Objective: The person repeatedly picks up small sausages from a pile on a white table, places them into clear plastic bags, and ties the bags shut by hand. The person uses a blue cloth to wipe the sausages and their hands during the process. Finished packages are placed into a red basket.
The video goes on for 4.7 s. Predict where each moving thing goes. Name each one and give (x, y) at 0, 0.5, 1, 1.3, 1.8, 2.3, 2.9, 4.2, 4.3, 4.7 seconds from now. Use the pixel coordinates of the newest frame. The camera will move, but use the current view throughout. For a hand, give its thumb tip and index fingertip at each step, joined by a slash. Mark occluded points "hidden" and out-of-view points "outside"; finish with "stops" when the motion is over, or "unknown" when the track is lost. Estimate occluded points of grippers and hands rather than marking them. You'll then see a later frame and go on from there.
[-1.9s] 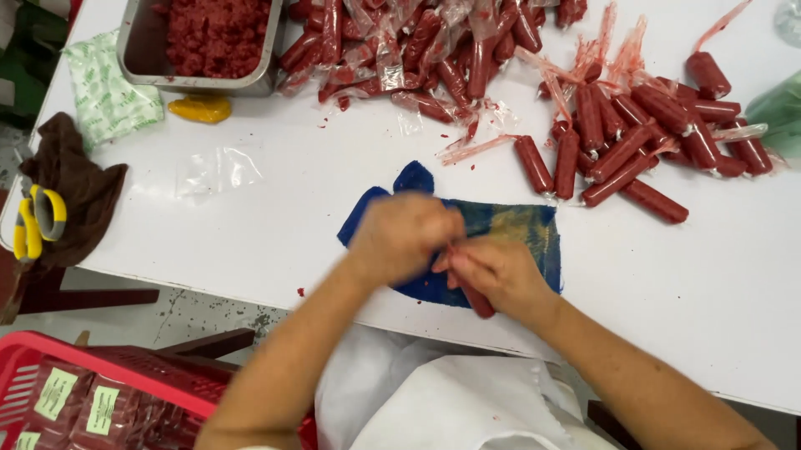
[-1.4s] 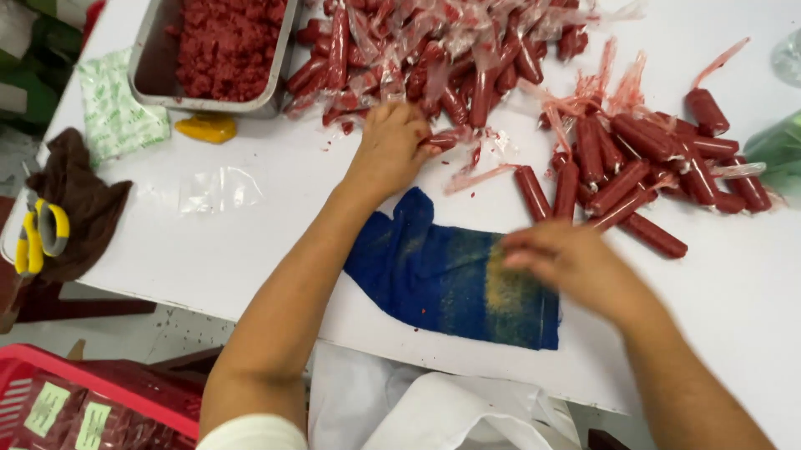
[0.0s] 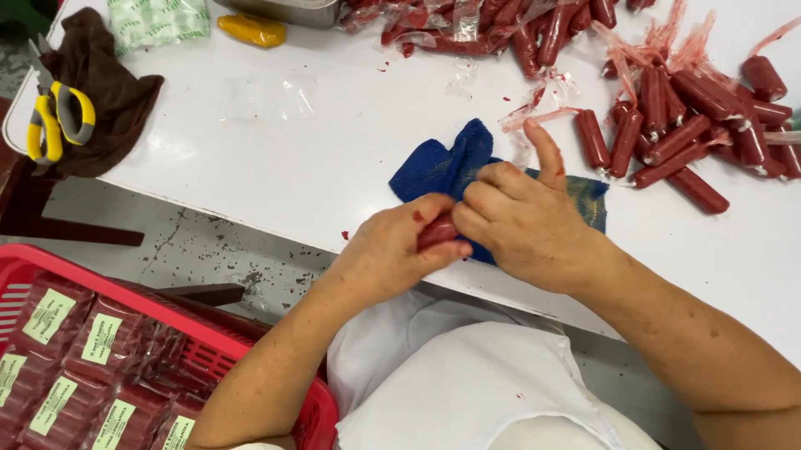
red sausage in clear plastic wrap: (438, 231) (385, 183) (322, 191) (323, 103) (465, 212) (488, 300) (536, 211) (700, 82) (703, 93) (701, 98)
red sausage in clear plastic wrap: (552, 37) (552, 37) (552, 37) (552, 37) (552, 37) hidden hidden (567, 12) (572, 10) (546, 156)
left hand: (465, 251)/(456, 223) (404, 202)/(393, 112) (327, 146)/(343, 162) (302, 49)/(330, 63) (393, 245)/(427, 262) (515, 274)/(518, 294) (534, 235)/(528, 252) (589, 32)/(552, 11) (583, 21)/(559, 13) (562, 159)/(558, 163)
right hand: (485, 196)/(484, 216) (427, 159)/(404, 169) outside (340, 68)/(318, 88) (451, 243)/(453, 250) (541, 266)/(535, 261) (564, 224)/(539, 242) (698, 85)/(719, 55) (710, 90)/(751, 37) (634, 78)/(614, 51)

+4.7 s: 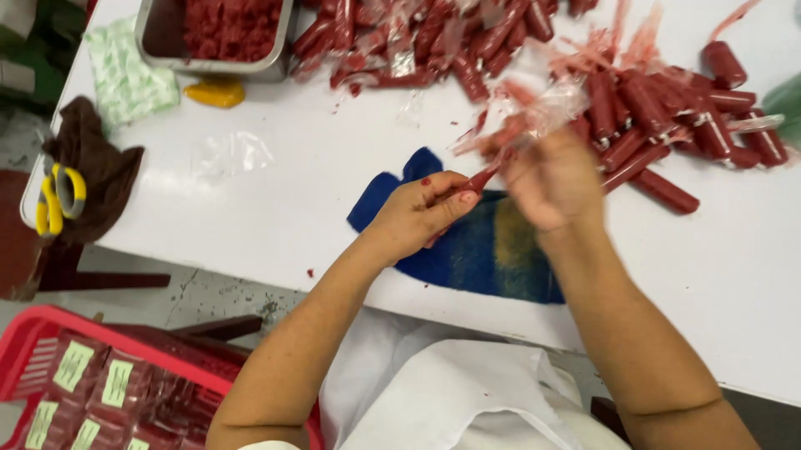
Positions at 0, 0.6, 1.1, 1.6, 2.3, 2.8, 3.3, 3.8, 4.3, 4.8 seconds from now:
red sausage in clear plastic wrap: (468, 190) (384, 250) (365, 263) (266, 267) (319, 218) (437, 253) (431, 232) (454, 265) (473, 239) (594, 131)
left hand: (473, 196)/(479, 197) (383, 255)/(370, 274) (367, 271)/(346, 285) (250, 216)/(269, 187) (282, 202)/(302, 212) (406, 323)/(408, 342) (439, 261)/(448, 259) (460, 273)/(438, 263) (465, 232)/(478, 227) (460, 76)/(485, 55)
right hand: (524, 114)/(511, 86) (408, 228)/(396, 239) (375, 225)/(372, 236) (269, 138)/(230, 102) (325, 184)/(341, 202) (441, 297)/(420, 310) (451, 260)/(449, 258) (457, 269)/(438, 262) (446, 228)/(449, 216) (581, 114)/(607, 46)

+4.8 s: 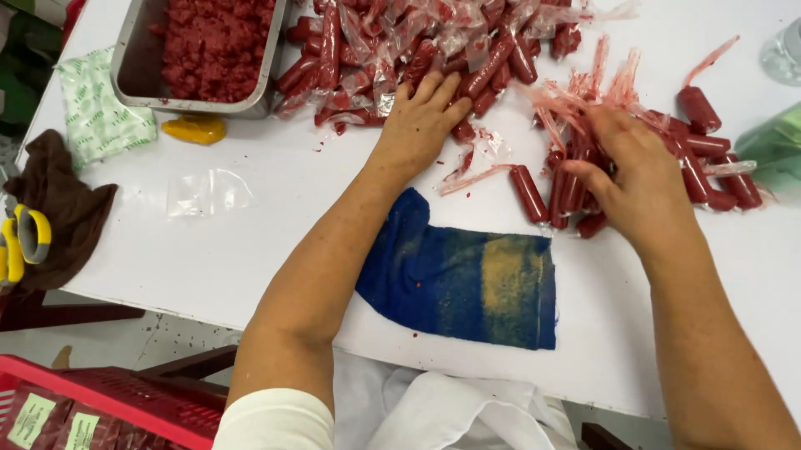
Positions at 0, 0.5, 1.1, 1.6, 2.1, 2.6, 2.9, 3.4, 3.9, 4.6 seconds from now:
red sausage in clear plastic wrap: (458, 124) (446, 233) (378, 310) (332, 295) (257, 290) (278, 239) (428, 295) (475, 398) (454, 304) (446, 304)
left hand: (445, 119)/(469, 99) (428, 256)/(446, 252) (380, 340)/(379, 328) (334, 325)/(341, 275) (231, 276)/(254, 274) (228, 243)/(253, 245) (255, 365)/(313, 337) (411, 395)/(414, 388) (429, 317)/(432, 338) (463, 346)/(429, 305)
right hand: (565, 167)/(588, 102) (509, 178)/(494, 161) (406, 287)/(403, 309) (355, 268)/(371, 270) (204, 2)/outside (286, 229)/(296, 253) (399, 298)/(401, 307) (457, 425)/(445, 434) (440, 321)/(438, 320) (436, 307)/(440, 295)

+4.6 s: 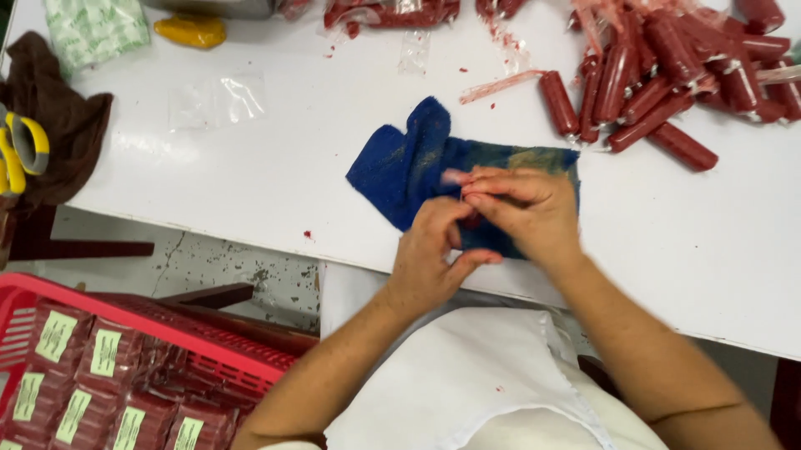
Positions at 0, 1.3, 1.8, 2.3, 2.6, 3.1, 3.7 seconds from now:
red sausage in clear plastic wrap: (472, 210) (654, 67) stops
red sausage in clear plastic wrap: hidden (498, 109) (440, 172) (431, 232) (454, 346) (406, 216) (459, 233)
left hand: (491, 244)/(456, 204) (506, 83)/(510, 86) (411, 104)/(434, 186) (394, 277)/(412, 288) (427, 344)/(432, 355) (449, 231)/(453, 254) (486, 257)/(462, 221)
right hand: (464, 207)/(468, 194) (560, 26)/(520, 47) (482, 206)/(468, 222) (417, 281)/(413, 277) (456, 344)/(449, 359) (448, 206)/(442, 203) (481, 223)/(473, 240)

